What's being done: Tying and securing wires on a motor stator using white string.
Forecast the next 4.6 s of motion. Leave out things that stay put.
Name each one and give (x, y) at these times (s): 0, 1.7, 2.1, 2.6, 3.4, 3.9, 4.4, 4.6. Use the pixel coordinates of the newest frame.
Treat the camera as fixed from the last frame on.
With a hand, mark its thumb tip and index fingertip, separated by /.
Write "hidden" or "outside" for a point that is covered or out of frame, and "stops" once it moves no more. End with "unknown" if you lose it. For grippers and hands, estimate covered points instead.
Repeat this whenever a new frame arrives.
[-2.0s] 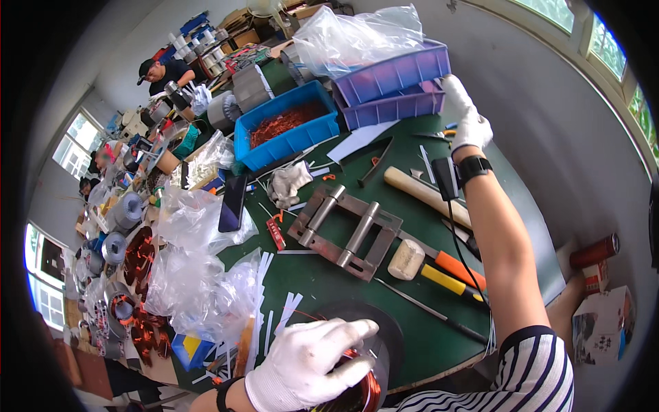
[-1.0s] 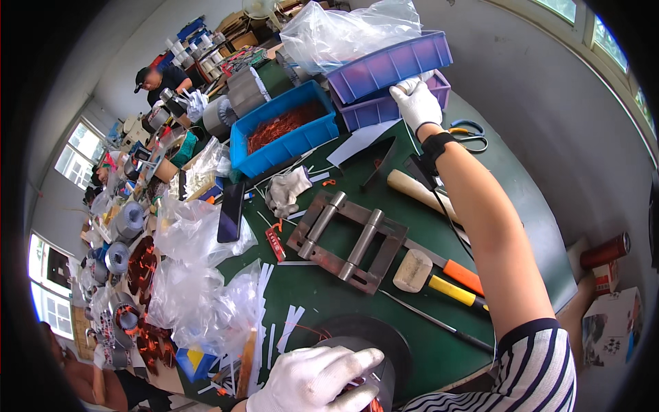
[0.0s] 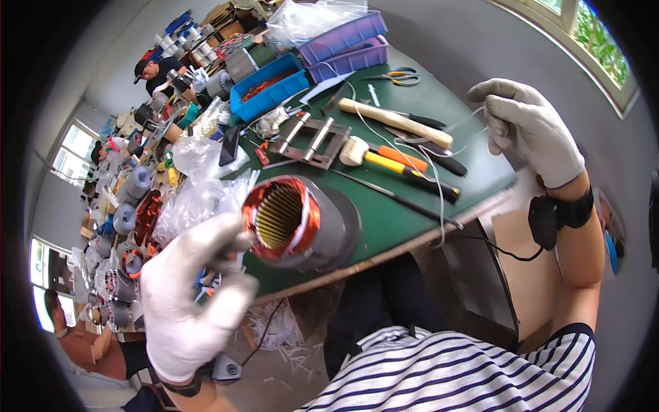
length of white string: (438, 180) (455, 270) (446, 302) (450, 209) (390, 173) (400, 170) (386, 199) (389, 220)
scissors with blue and yellow handles: (396, 76) (396, 76) (396, 76) (396, 76) (396, 76) (398, 86) (445, 223) (434, 265)
left hand: (241, 272)/(245, 212) outside (504, 139)/(498, 129) (361, 20)/(349, 27) (403, 247)/(403, 239) (409, 263)/(410, 250) (400, 247)/(399, 236) (406, 265)/(409, 254)
right hand: (487, 103)/(470, 102) outside (521, 303)/(526, 283) (490, 363)/(490, 367) (410, 99)/(411, 93) (410, 91)/(404, 84) (441, 236)/(438, 222) (432, 283)/(421, 268)

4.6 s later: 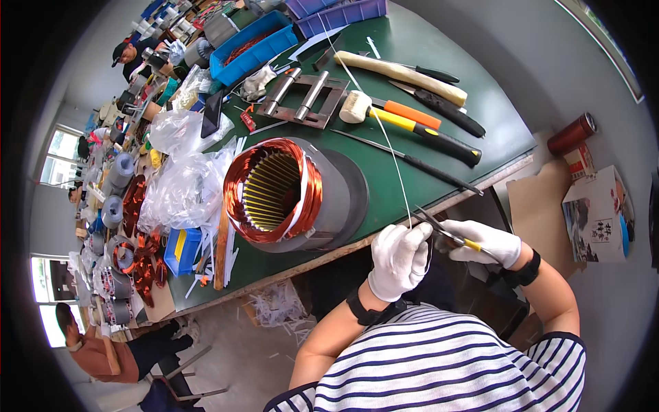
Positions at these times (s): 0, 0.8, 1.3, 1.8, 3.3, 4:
length of white string: (403, 185) (409, 173) (480, 261) (501, 243) (474, 214) (376, 284)
scissors with blue and yellow handles: (453, 237) (443, 154) (424, 109) stops
left hand: (424, 239)/(427, 226) (406, 184)/(405, 187) (492, 154)/(507, 115) (460, 181)/(456, 151) (457, 221)/(462, 215) (342, 328)/(346, 326)
right hand: (450, 257)/(437, 239) (440, 164)/(448, 147) (514, 212)/(503, 217) (522, 204)/(516, 200) (487, 209)/(481, 211) (414, 195)/(405, 196)

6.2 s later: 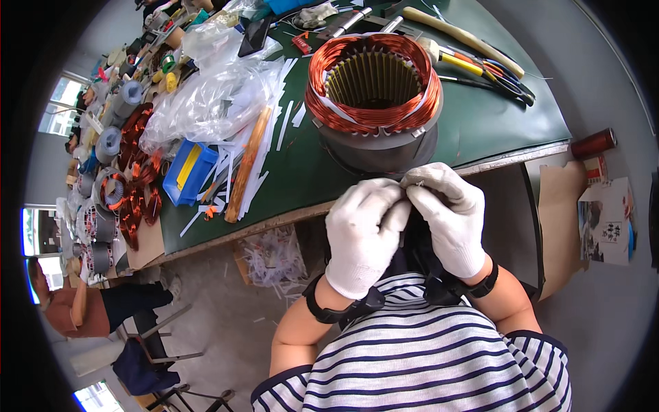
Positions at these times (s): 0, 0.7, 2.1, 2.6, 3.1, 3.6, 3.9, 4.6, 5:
motor stator with copper windings: (375, 101) (375, 101) (347, 90) (374, 95) stops
length of white string: (407, 187) (337, 224) (442, 186) (403, 220) (443, 172) (436, 177) (425, 136) (409, 151) (409, 157)
left hand: (400, 201)/(398, 195) (132, 285)/(133, 275) (364, 130)/(372, 91) (372, 225)/(376, 171) (368, 196)/(389, 181) (367, 173)/(384, 154) (368, 177)/(379, 172) (381, 180)/(387, 197) (401, 179)/(403, 172)
right hand: (409, 194)/(406, 179) (498, 193)/(495, 182) (519, 356)/(522, 354) (431, 157)/(438, 154) (494, 308)/(496, 306) (495, 264)/(495, 259) (432, 171)/(424, 177) (404, 189)/(398, 178) (422, 172)/(420, 159)

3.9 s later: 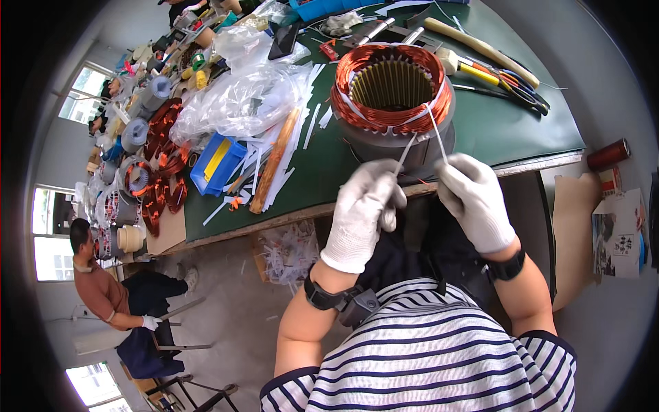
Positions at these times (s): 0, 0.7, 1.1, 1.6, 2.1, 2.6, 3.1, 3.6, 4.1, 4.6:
length of white string: (438, 139) (423, 152) (422, 157) (422, 140) (425, 137) (410, 169) (431, 178) (428, 140) (420, 156) (419, 145)
left hand: (385, 175)/(395, 172) (396, 178)/(401, 195) (414, 177)/(416, 170) (397, 179)/(395, 168) (397, 183)/(395, 171) (392, 181)/(390, 178) (405, 243)/(413, 244) (417, 180)/(412, 172) (416, 168)/(422, 166) (410, 174)/(416, 159)
right hand: (444, 172)/(437, 178) (417, 187)/(411, 176) (434, 172)/(432, 159) (412, 166)/(408, 174) (407, 168)/(405, 175) (413, 173)/(406, 168) (442, 159)/(440, 153) (444, 139)/(449, 133) (443, 145)/(432, 152) (437, 158)/(427, 138)

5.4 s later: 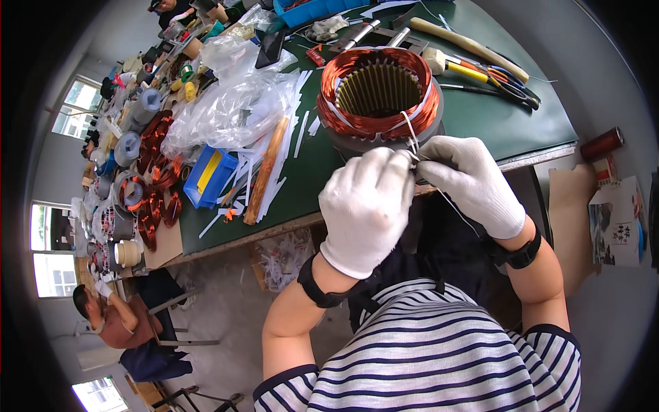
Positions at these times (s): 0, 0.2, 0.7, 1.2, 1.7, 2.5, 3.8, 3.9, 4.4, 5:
length of white string: (414, 152) (417, 153) (425, 155) (407, 162) (399, 150) (385, 146) (380, 154) (379, 154) (378, 156) (449, 133)
red lighter: hidden hidden hidden hidden hidden (274, 136) (358, 164) (359, 164) (359, 163) (296, 169)
left hand: (407, 176)/(405, 159) (408, 175)/(411, 159) (413, 190)/(411, 186) (357, 158)/(353, 154) (273, 125)/(269, 118) (268, 155)/(268, 134) (348, 149)/(358, 163) (351, 157)/(354, 163) (348, 159)/(348, 158) (405, 143)/(403, 100)
right hand: (422, 168)/(417, 165) (426, 169)/(419, 164) (437, 238)/(435, 236) (415, 162)/(406, 155) (397, 160)/(392, 153) (389, 155)/(387, 152) (387, 158)/(388, 154) (387, 159)/(388, 155) (387, 159)/(387, 154) (479, 162)/(461, 163)

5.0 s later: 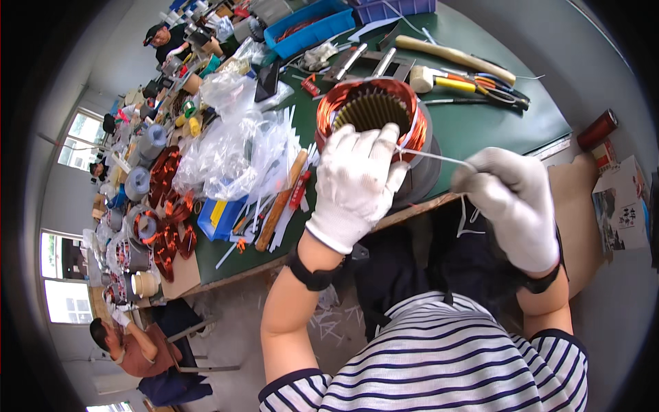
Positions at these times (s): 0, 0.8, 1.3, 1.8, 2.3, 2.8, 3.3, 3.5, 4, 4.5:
motor stator with copper windings: (375, 132) (380, 131) (377, 129) (387, 128) (379, 123) (383, 122) (376, 130) (383, 127) (397, 136) (385, 134)
length of white string: (438, 158) (427, 155) (411, 171) (447, 199) (481, 191) (425, 159) (475, 176) (463, 189) (495, 177) (435, 197)
left hand: (402, 167)/(396, 127) (420, 167)/(413, 124) (402, 168)/(403, 129) (412, 171)/(400, 136) (406, 167)/(408, 110) (411, 165)/(389, 103) (396, 169)/(377, 112) (398, 166)/(397, 113) (401, 132)/(399, 125) (365, 120)/(361, 108)
right hand: (468, 182)/(451, 184) (439, 161)/(456, 176) (412, 184)/(429, 202) (515, 195)/(510, 184) (412, 165)/(418, 133) (447, 162)/(444, 155) (554, 276)/(554, 270) (555, 279)/(554, 273) (610, 300)/(608, 276) (547, 367)/(548, 365)

